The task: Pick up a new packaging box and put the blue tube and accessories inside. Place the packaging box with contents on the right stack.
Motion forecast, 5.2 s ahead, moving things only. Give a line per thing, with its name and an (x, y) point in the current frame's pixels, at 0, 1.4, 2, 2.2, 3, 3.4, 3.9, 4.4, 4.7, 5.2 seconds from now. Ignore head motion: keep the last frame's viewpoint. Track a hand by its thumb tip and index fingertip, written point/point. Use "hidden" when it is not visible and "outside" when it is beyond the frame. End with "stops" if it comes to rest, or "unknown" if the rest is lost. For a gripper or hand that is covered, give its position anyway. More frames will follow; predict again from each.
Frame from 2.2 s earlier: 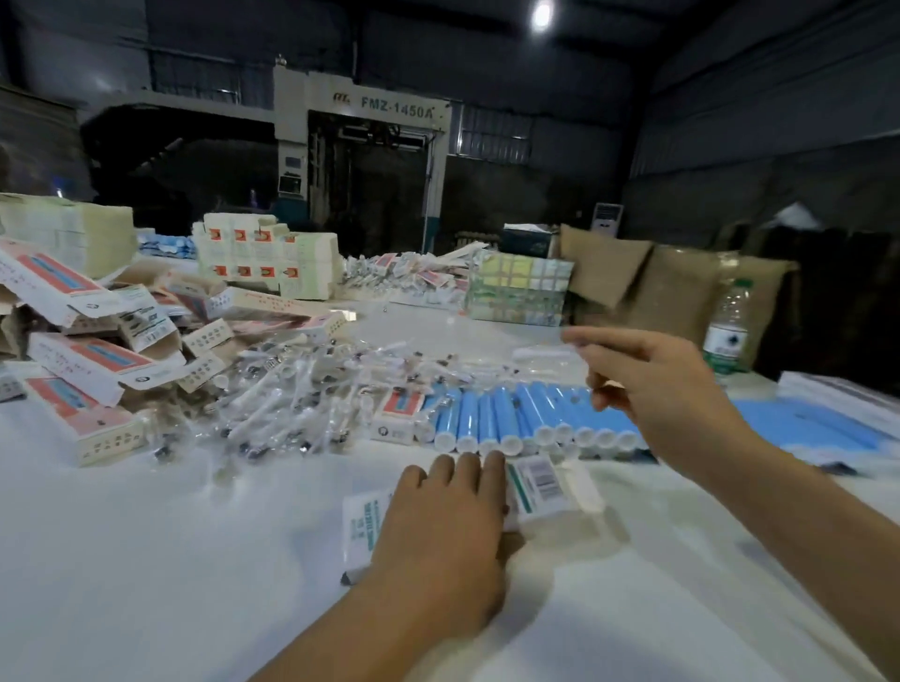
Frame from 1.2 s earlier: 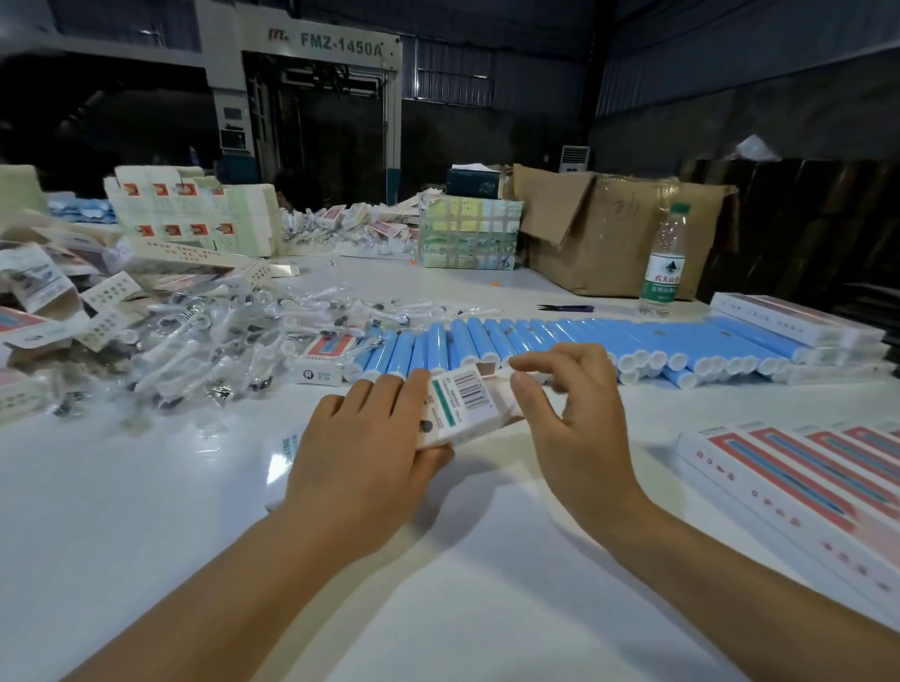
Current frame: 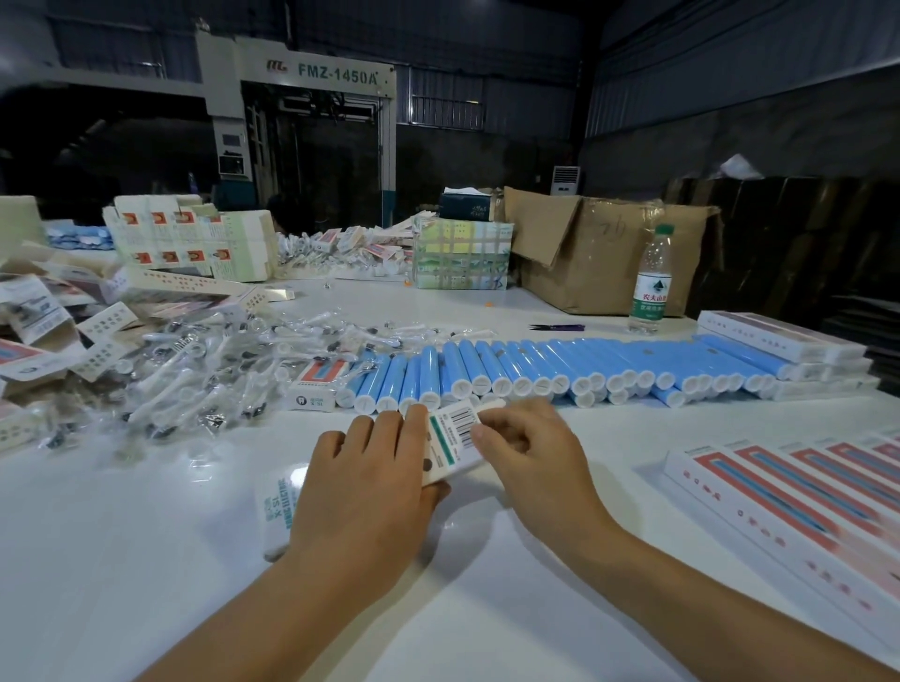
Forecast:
white and pink packaging box: (377, 475) (393, 480) (372, 484) (368, 466) (464, 474) (745, 516) hidden hidden hidden hidden
white and pink packaging box: (28, 360) (28, 360) (28, 360) (28, 360) (28, 360) (28, 360) (28, 360) (28, 360) (28, 360) (94, 398)
left hand: (427, 506)/(400, 428) (449, 497)/(412, 416) (424, 520)/(395, 431) (446, 446)/(403, 363) (376, 390)/(419, 413) (424, 424)/(444, 433) (431, 472)/(415, 512) unknown
right hand: (472, 417)/(467, 411) (489, 432)/(469, 391) (482, 444)/(480, 464) (481, 421)/(462, 425) (463, 475)/(448, 392) (735, 507)/(726, 457) (460, 440)/(448, 445) unknown

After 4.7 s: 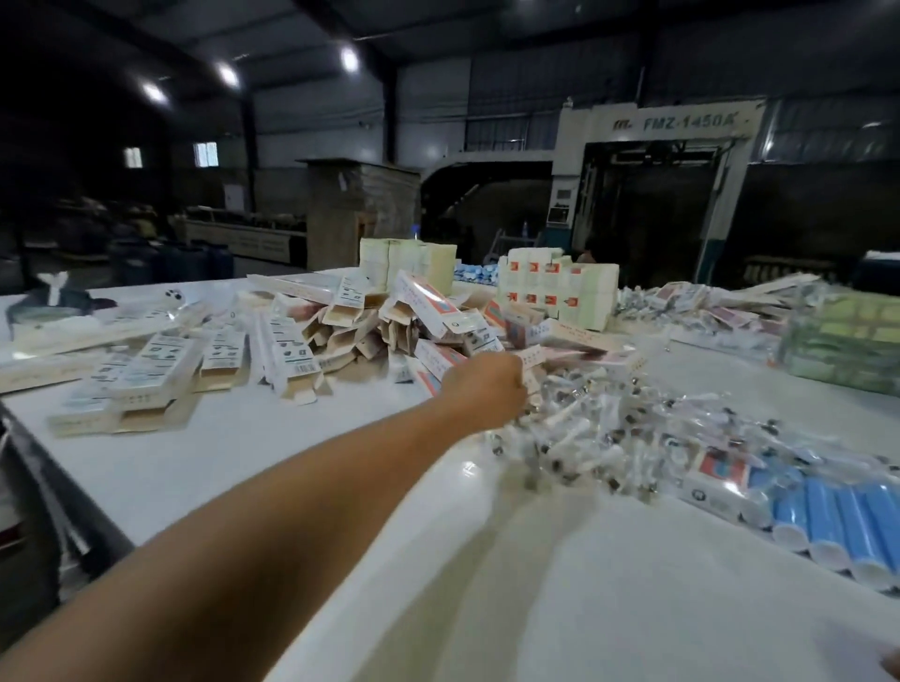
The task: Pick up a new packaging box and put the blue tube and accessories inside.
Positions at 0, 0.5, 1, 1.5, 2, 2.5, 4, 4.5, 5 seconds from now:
white and pink packaging box: (436, 360) (486, 409) (572, 493) (756, 673) (845, 640) (838, 647) (888, 675) (890, 677) (843, 647)

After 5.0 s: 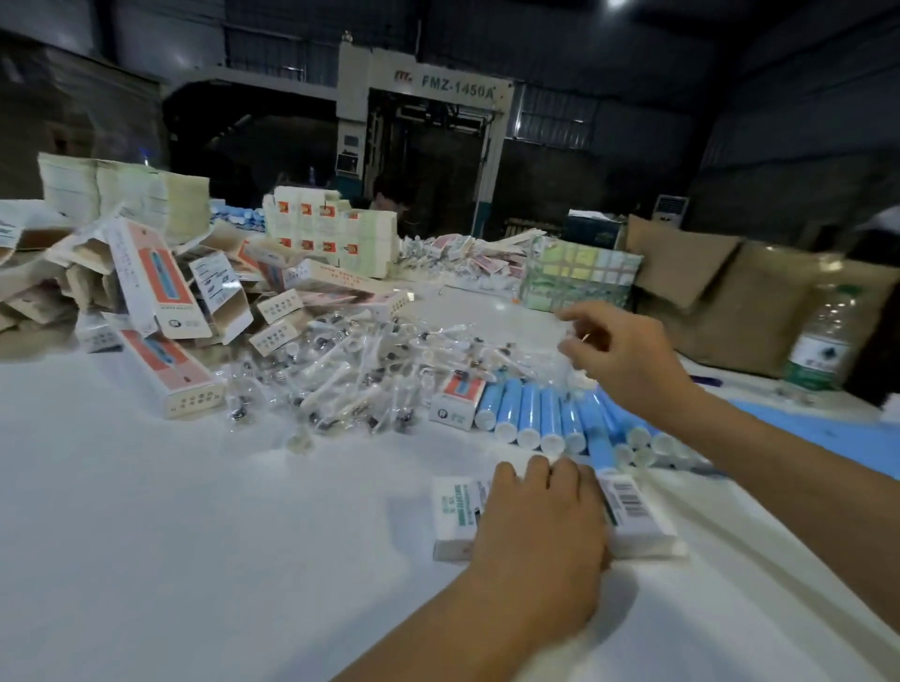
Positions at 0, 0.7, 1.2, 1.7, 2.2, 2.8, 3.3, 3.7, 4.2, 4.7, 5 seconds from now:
white and pink packaging box: (548, 518) (576, 524) (585, 519) (561, 507) (560, 514) (570, 535) (571, 509) (582, 528) stops
brush head in clear wrapper: (565, 352) (703, 487) hidden hidden hidden hidden hidden hidden hidden hidden hidden
left hand: (576, 532)/(583, 457) (619, 581)/(603, 490) (673, 519)/(643, 432) (636, 496)/(603, 425) (646, 513)/(614, 433) (661, 539)/(635, 449) (664, 510)/(630, 426) (632, 587)/(613, 488) (665, 537)/(648, 440) (632, 566)/(617, 475) (638, 560)/(622, 472)
right hand: (562, 337)/(554, 316) (705, 468)/(718, 486) (707, 459)/(672, 471) (705, 496)/(694, 457) (679, 504)/(687, 444) (680, 507)/(666, 514) (721, 463)/(678, 481) (693, 493)/(673, 500) (701, 472)/(655, 496) (699, 496)/(666, 493) (699, 507)/(673, 490)

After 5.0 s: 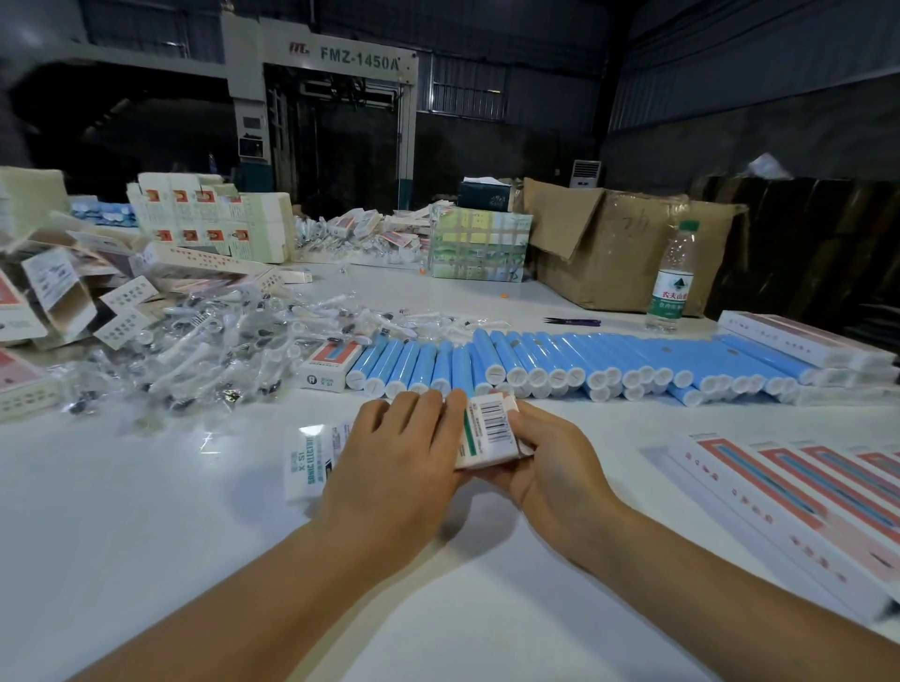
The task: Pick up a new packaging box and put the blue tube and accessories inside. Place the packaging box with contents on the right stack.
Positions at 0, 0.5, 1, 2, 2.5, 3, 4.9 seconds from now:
white and pink packaging box: (404, 447) (399, 444) (395, 449) (440, 409) (715, 492) (891, 530) hidden
right hand: (499, 415)/(472, 405) (496, 397)/(496, 390) (492, 396)/(487, 398) (433, 444)/(440, 362) (681, 505)/(671, 453) (716, 440)/(700, 417) unknown

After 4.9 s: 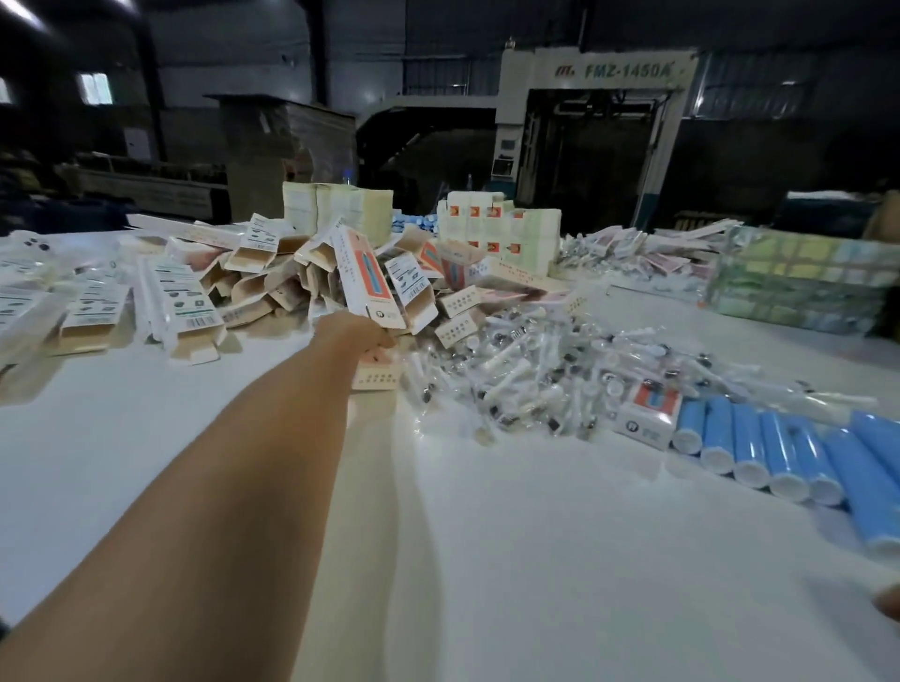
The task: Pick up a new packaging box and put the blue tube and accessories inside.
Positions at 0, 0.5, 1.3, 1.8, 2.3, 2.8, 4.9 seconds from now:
white and pink packaging box: hidden (350, 328) (813, 618) (840, 624) (807, 613) (826, 612) hidden
blue tube with white end: (861, 485) (861, 485) (861, 485) (861, 485) (850, 518) outside hidden

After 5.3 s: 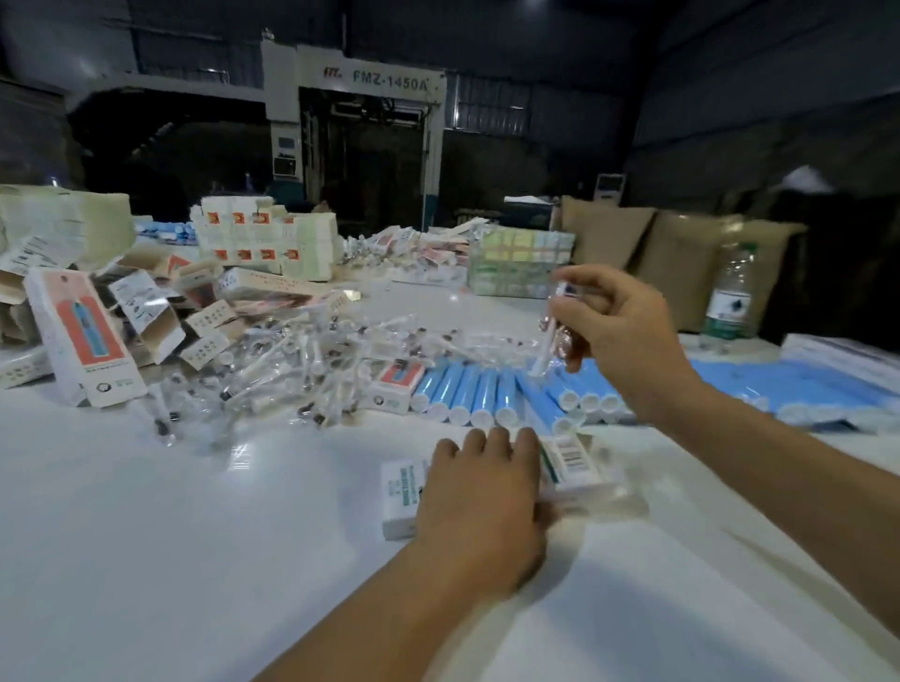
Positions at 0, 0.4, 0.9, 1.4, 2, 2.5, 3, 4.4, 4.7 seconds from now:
white and pink packaging box: hidden (501, 484) (530, 494) (511, 475) (502, 484) (513, 499) (534, 488) (527, 489) (517, 486)

